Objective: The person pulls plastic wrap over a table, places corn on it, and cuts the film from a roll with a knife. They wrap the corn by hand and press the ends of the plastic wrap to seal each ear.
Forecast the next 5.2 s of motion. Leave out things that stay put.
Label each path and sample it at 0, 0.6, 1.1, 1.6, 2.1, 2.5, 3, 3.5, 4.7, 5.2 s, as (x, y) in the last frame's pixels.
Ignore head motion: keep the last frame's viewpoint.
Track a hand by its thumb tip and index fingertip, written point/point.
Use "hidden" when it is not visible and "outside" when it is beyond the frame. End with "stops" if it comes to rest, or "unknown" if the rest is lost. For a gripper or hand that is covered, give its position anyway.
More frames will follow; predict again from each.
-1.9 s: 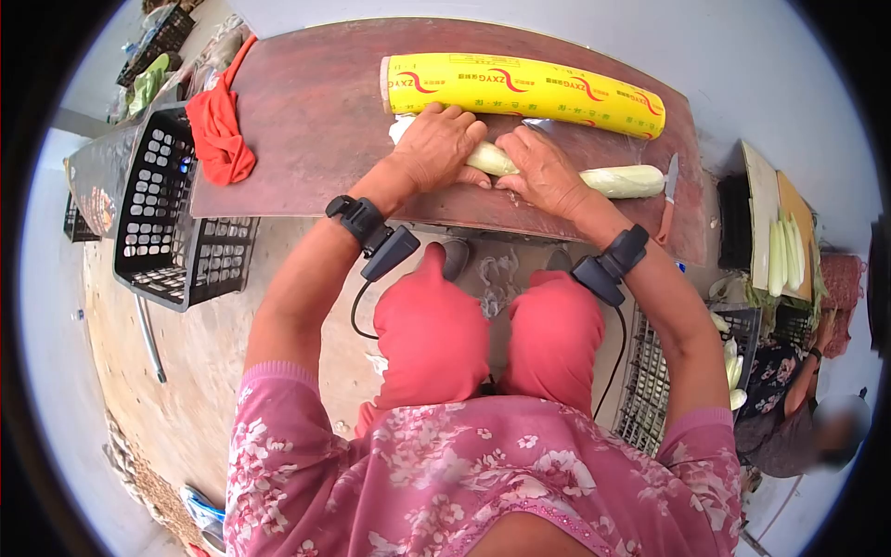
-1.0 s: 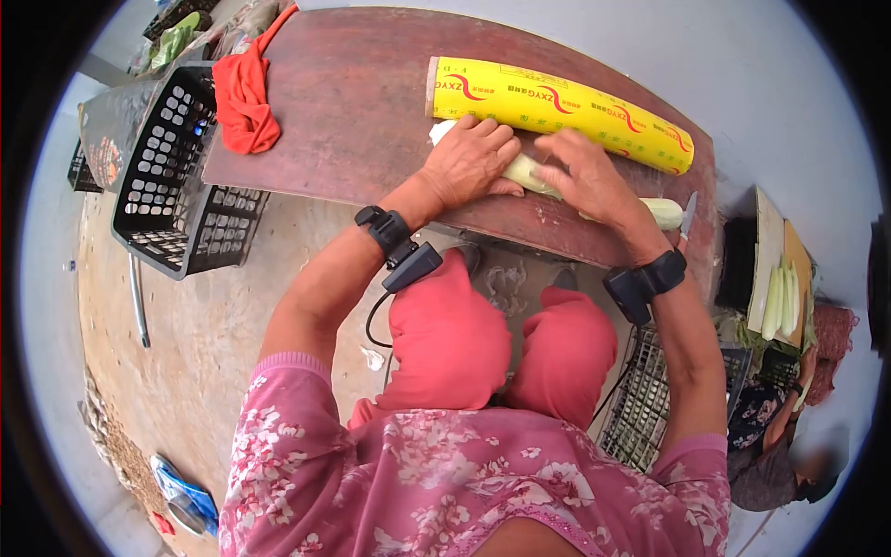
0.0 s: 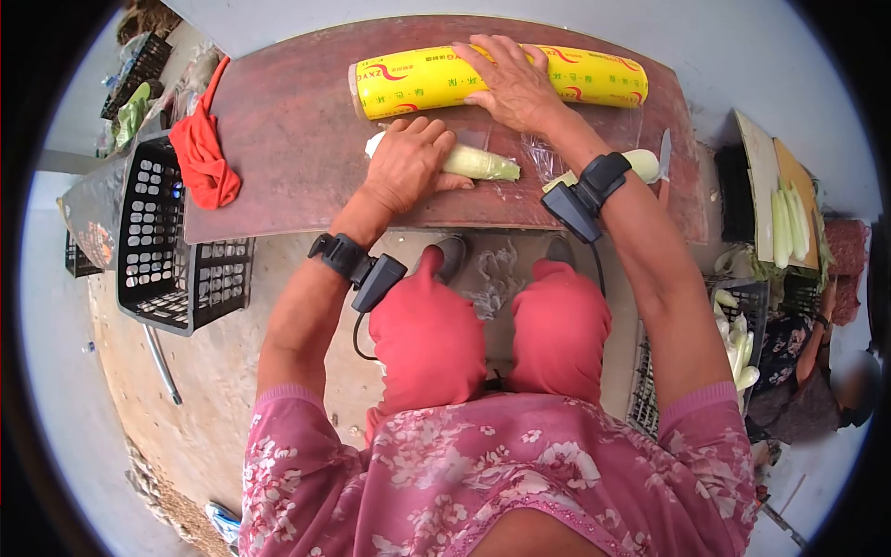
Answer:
pale green ear of corn: (443, 157) (444, 153) (446, 156) (443, 162) (437, 169) (435, 173) (434, 173) (439, 172) (449, 168) (414, 191)
knife with orange handle: (664, 173) (664, 173) (665, 177) (698, 202) (502, 152) (453, 138) (436, 139) (440, 138) (672, 149) (674, 159)
left hand: (467, 184)/(444, 150) (472, 177)/(443, 145) (471, 183)/(444, 145) (459, 187)/(445, 145) (451, 202)/(442, 156) (449, 216)/(442, 168) (451, 214)/(443, 166) (450, 208)/(445, 162) (455, 192)/(449, 146) (430, 203)/(408, 175)
right hand: (473, 93)/(457, 46) (583, 95)/(585, 69) (659, 202)/(672, 221) (701, 215)/(698, 210) (553, 165)/(535, 146) (507, 152)/(474, 134) (490, 152)/(453, 137) (489, 155)/(458, 136) (682, 171)/(688, 157) (683, 189)/(691, 174)

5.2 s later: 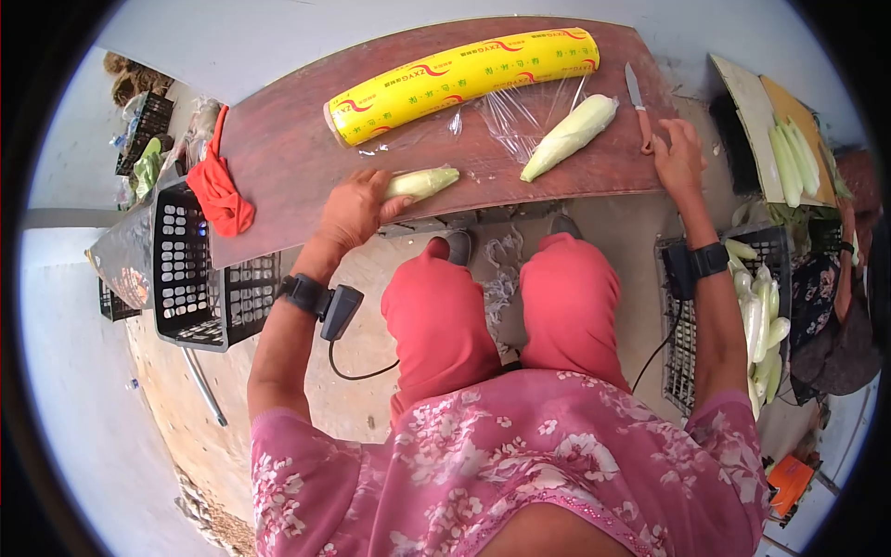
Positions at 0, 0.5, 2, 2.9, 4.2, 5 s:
pale green ear of corn: (394, 189) (429, 195) (603, 139) (617, 175) (634, 178) (526, 166)
left hand: (408, 197)/(387, 177) (387, 150)/(450, 189) (586, 246)/(577, 145) (592, 273)/(604, 199) (598, 329)/(614, 202) (521, 113)/(563, 137)
right hand: (657, 136)/(662, 120) (566, 199)/(495, 109) (666, 40)/(622, 40) (716, 87)/(673, 38) (680, 52)/(676, 60) (630, 64)/(601, 55)

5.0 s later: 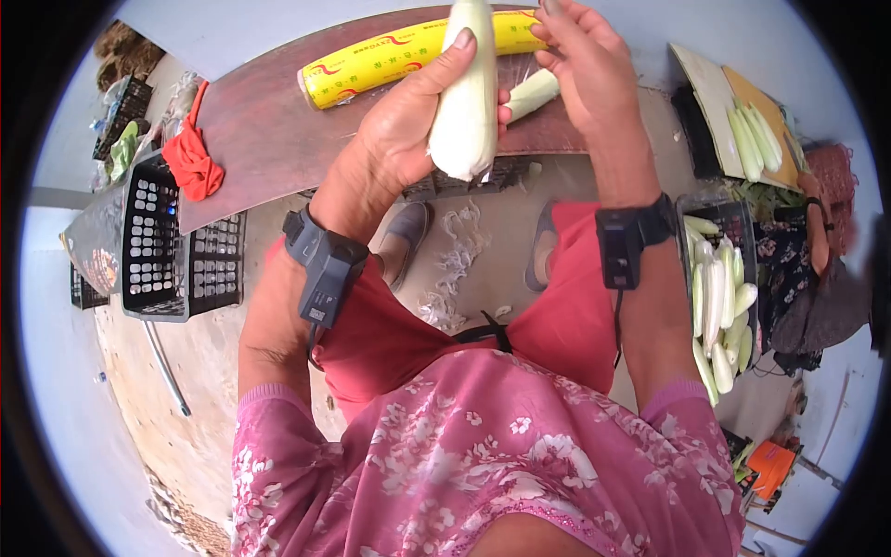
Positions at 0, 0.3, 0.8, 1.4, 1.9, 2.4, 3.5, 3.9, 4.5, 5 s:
pale green ear of corn: (466, 86) (434, 74) (423, 75) (409, 66) (404, 68) (393, 63) (394, 68) (394, 67) (381, 60) (387, 58)
left hand: (460, 38)/(501, 67) (404, 30)/(448, 37) (412, 41)/(441, 46) (388, 39)/(415, 40) (389, 21)/(430, 42) (357, 14)/(408, 27) (353, 21)/(410, 29) (352, 25)/(401, 33) (347, 13)/(387, 22) (371, 17)/(397, 31)
right hand: (557, 8)/(538, 9) (455, 98)/(451, 83) (453, 132)/(447, 108) (447, 130)/(440, 127) (425, 156)/(433, 149) (426, 162)/(429, 150) (438, 118)/(447, 101) (437, 110)/(434, 101) (435, 108)/(440, 95) (445, 107)/(444, 97)

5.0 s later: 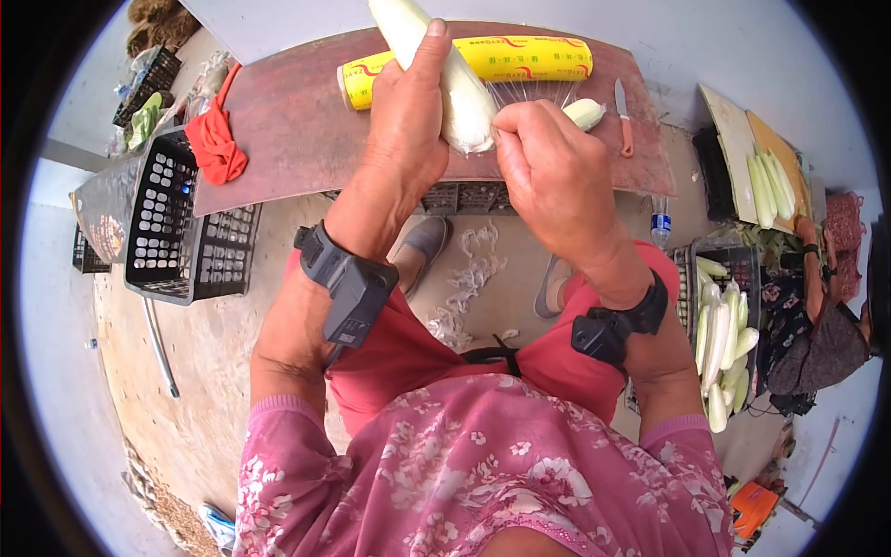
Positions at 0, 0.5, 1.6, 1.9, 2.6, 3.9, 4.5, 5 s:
pale green ear of corn: (445, 72) (444, 77) (452, 79) (453, 78) (463, 84) (466, 54) (449, 58) (445, 56)
left hand: (438, 28)/(457, 46) (442, 39)/(458, 50) (480, 72)/(481, 67) (485, 71)/(478, 66) (498, 62)/(496, 65) (452, 29)/(492, 55) (425, 31)/(470, 51) (425, 26)/(471, 49)
right hand: (502, 134)/(505, 125) (501, 149)/(500, 139) (502, 147)/(503, 138) (502, 157)/(509, 151) (498, 166)/(505, 158) (494, 155)/(512, 153) (444, 233)/(452, 234) (500, 128)/(514, 124)

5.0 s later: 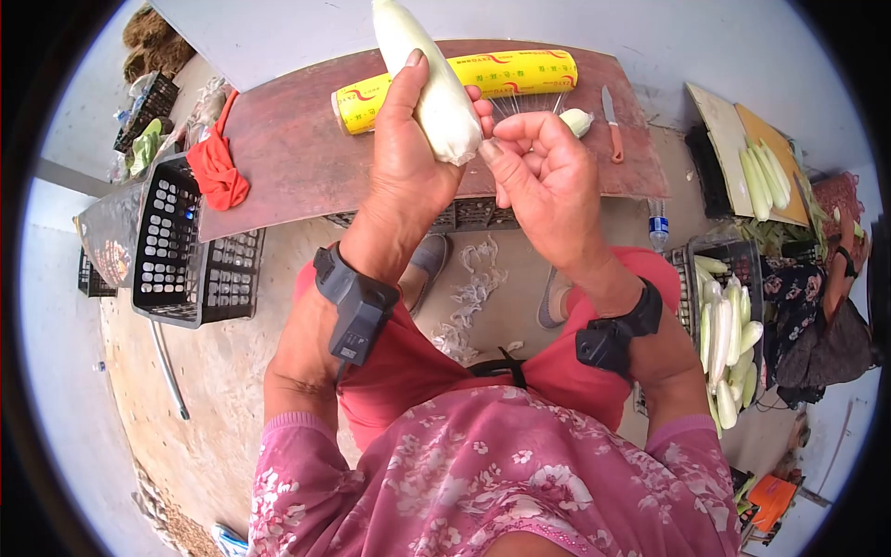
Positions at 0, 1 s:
left hand: (409, 54)/(455, 72) (435, 63)/(470, 82)
right hand: (485, 147)/(498, 142) (482, 168)/(492, 165)

